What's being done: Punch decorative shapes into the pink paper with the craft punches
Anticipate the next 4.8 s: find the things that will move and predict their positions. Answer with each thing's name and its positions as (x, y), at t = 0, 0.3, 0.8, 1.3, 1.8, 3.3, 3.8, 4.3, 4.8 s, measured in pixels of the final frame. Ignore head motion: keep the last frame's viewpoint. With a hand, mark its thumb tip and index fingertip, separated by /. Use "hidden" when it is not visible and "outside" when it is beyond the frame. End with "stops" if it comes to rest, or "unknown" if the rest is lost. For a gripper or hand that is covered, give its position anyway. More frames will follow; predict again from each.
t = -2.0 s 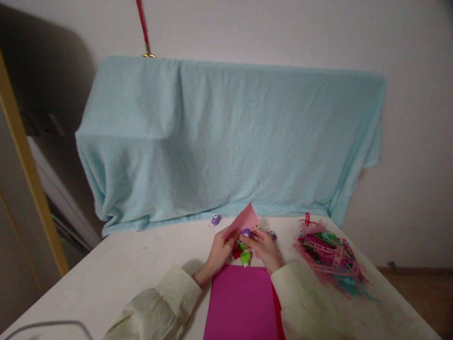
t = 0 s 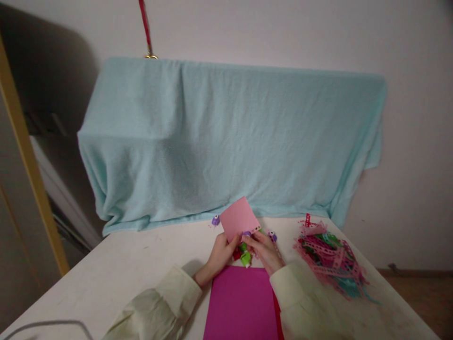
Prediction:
right hand: (246, 237)/(245, 239) (245, 237)/(245, 240) (243, 239)/(242, 236) (245, 238)/(245, 227) (246, 236)/(245, 228) (246, 236)/(246, 233) (245, 237)/(247, 238) (247, 237)/(247, 236) (246, 237)/(244, 235)

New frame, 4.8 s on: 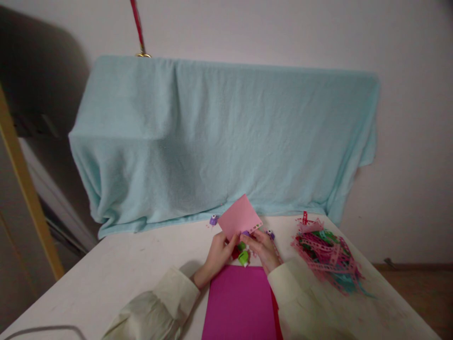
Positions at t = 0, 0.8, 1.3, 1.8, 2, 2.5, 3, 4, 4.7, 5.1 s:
light pink paper sheet: (239, 217) (230, 214) (228, 213) (228, 212) (228, 212) (228, 212) (229, 213) (232, 215) (235, 217) (236, 217)
left hand: (238, 234)/(237, 245) (232, 229)/(233, 241) (231, 228)/(232, 240) (231, 228)/(232, 241) (231, 228)/(232, 240) (232, 228)/(232, 240) (233, 228)/(232, 241) (234, 229)/(233, 242) (237, 232)/(237, 242) (237, 232)/(237, 242)
right hand: (243, 236)/(242, 234) (242, 236)/(241, 234) (250, 229)/(248, 239) (254, 225)/(244, 238) (252, 227)/(246, 238) (251, 227)/(247, 238) (255, 225)/(246, 240) (248, 229)/(245, 238) stops

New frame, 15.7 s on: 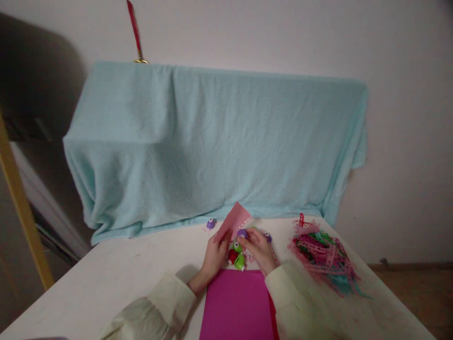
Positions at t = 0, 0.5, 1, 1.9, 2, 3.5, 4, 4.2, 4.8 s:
purple craft punch: (242, 234) (242, 235) (242, 235) (241, 237) (241, 237) (245, 236) (252, 231) (248, 237) (251, 250)
right hand: (240, 238)/(243, 235) (240, 238)/(242, 237) (240, 238)/(241, 237) (238, 240)/(241, 243) (238, 241)/(241, 243) (241, 238)/(240, 238) (249, 232)/(250, 228) (243, 236)/(245, 232) (243, 245)/(243, 245)

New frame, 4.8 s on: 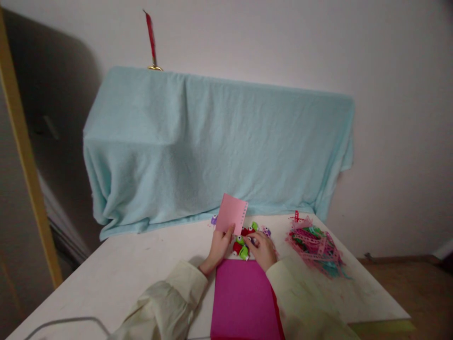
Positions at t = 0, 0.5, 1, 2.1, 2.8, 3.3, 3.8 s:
light pink paper sheet: (231, 214) (230, 213) (231, 213) (231, 213) (230, 215) (238, 217) (240, 221)
purple craft punch: (253, 242) (260, 234) (262, 234) (247, 225) (248, 225) (245, 227) (248, 229)
right hand: (247, 237)/(246, 238) (268, 234)/(267, 218) (261, 238)/(260, 232) (250, 224)/(247, 221) (252, 223)/(248, 222) (244, 231)/(243, 225) (245, 230)/(244, 230)

